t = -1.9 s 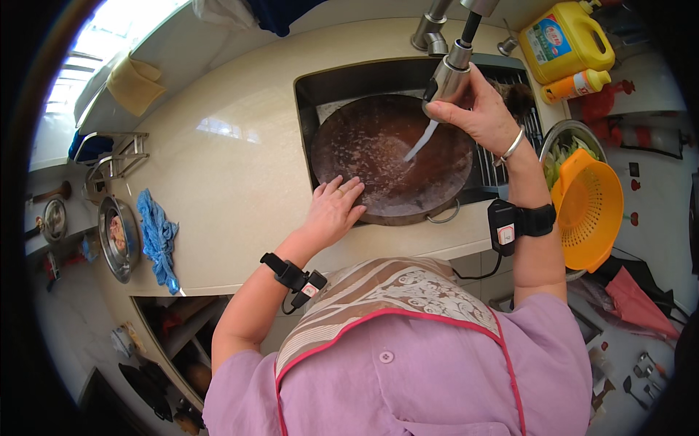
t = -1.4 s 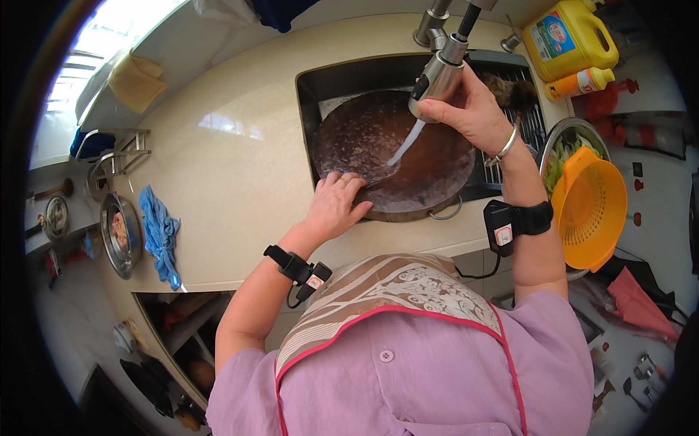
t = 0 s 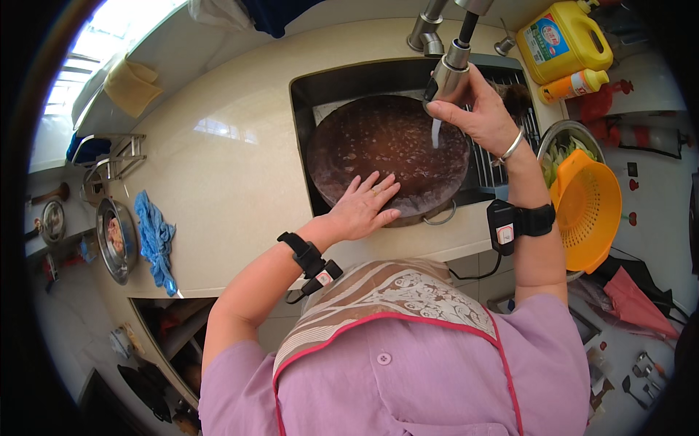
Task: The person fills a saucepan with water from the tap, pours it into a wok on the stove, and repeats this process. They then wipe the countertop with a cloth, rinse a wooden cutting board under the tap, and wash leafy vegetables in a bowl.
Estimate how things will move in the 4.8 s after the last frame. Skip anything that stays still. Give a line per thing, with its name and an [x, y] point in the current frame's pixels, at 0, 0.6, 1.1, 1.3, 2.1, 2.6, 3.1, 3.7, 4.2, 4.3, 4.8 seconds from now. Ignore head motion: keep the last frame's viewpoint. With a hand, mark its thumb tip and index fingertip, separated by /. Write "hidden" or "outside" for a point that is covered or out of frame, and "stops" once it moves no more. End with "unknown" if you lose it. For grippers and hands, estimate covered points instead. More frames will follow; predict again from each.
steel pull-out faucet spray head: [448, 78] [444, 62] [444, 62] [444, 62] [426, 48] [459, 76] [429, 71] [449, 58] stops
left hand: [394, 213]/[392, 183] [352, 205]/[336, 177] [338, 213]/[333, 193] [328, 213]/[331, 200] [336, 189]/[329, 172] [336, 171]/[320, 156] [369, 204]/[361, 180] [376, 163]/[378, 155] [330, 208]/[328, 213] [334, 204]/[332, 208] [345, 172]/[342, 173]
right hand: [434, 107]/[443, 76] [410, 148]/[423, 127] [385, 150]/[396, 125] [350, 164]/[358, 139] [401, 71]/[405, 50] [439, 114]/[445, 93] [408, 107]/[413, 85] [437, 88]/[433, 91] [444, 79]/[441, 80] [433, 111]/[441, 106] [437, 132]/[443, 141]

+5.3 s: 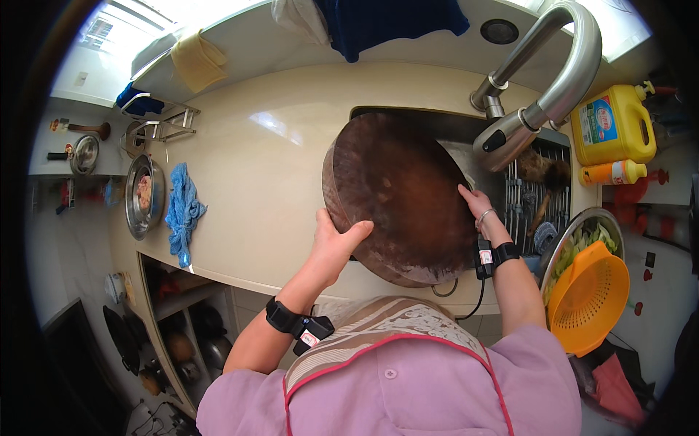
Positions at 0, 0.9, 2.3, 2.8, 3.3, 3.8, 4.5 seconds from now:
round dark wooden cutting board: [401, 199] [291, 175] [240, 151] stops
orange plastic colander: [589, 299] [589, 299] [587, 296] [548, 269] [552, 274] [488, 240] [423, 203]
large steel bowl of leafy greens: [582, 275] [582, 275] [582, 275] [544, 260] [552, 265] [487, 233] [421, 194]
left hand: [367, 223]/[345, 213] [228, 190]/[228, 190] [283, 191]/[285, 179] [529, 266]/[525, 252] [523, 254]/[516, 246] [416, 239]/[411, 231] [347, 204]/[337, 204]
right hand: [459, 186]/[466, 193] [344, 180]/[364, 172] [623, 297]/[625, 289] [608, 294]/[598, 292] [611, 288]/[603, 296] [572, 231]/[565, 238] [509, 173]/[504, 185]

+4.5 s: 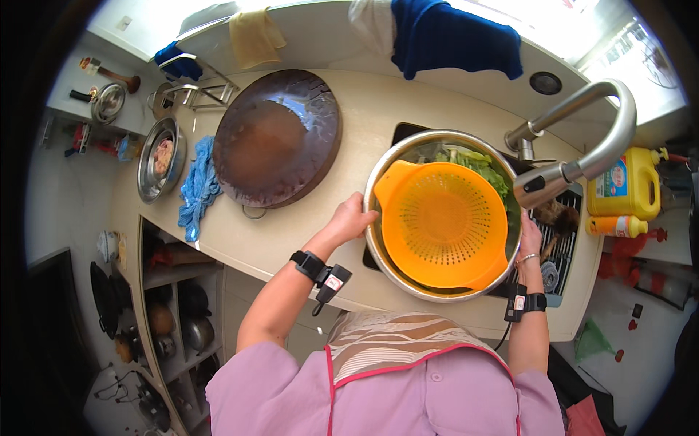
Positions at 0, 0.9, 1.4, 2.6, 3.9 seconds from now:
orange plastic colander: [442, 225] [441, 220] [445, 208] [554, 245] [562, 257]
bunch of green onions: hidden hidden hidden [458, 217] [469, 206]
left hand: [375, 213]/[365, 210] [376, 194]/[369, 190] [398, 188]/[398, 178] [405, 243]/[405, 217] [430, 221]/[428, 205]
right hand: [525, 210]/[518, 221] [495, 231]/[507, 215] [486, 229]/[490, 228] [579, 270]/[586, 269] [460, 206]/[476, 197]

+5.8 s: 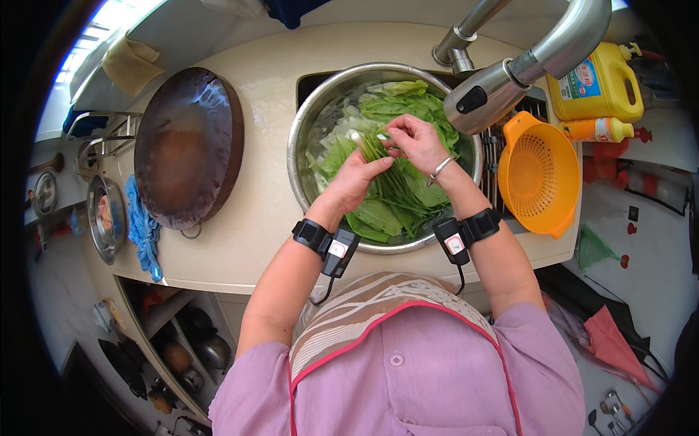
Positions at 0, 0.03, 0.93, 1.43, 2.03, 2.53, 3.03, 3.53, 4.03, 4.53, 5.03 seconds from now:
left hand: [389, 159]/[392, 145] [389, 159]/[392, 145] [389, 158]/[391, 151] [393, 161]/[394, 154] [391, 159]/[394, 154] [398, 165]/[403, 158] [394, 165]/[397, 154] [396, 164]/[399, 153] [389, 160]/[396, 158] [394, 166]/[398, 159] [399, 170]/[403, 170]
right hand: [385, 134]/[384, 134] [386, 135]/[385, 135] [384, 151]/[387, 146] [385, 151]/[385, 147] [391, 141]/[392, 142] [387, 144]/[389, 143] [386, 155]/[387, 150] [385, 152]/[388, 146] [387, 150]/[389, 149] [385, 154]/[387, 148] [384, 145]/[386, 145]

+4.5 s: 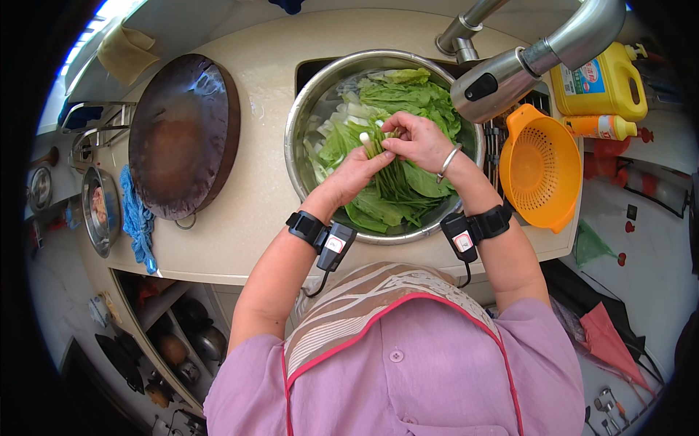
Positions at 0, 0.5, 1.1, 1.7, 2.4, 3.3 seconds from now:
bunch of green onions: [386, 165] [387, 166] [385, 169] [387, 172] [388, 173] [373, 150]
left hand: [394, 154]/[399, 148] [399, 159]/[404, 159] [394, 160]/[399, 154] [389, 164]/[398, 155] [393, 163]/[399, 153] [359, 119]/[367, 124]
right hand: [386, 142]/[387, 137] [385, 133]/[386, 133] [388, 136]/[386, 138] [375, 158]/[374, 147] [376, 150]/[372, 142] [394, 167]/[391, 150]

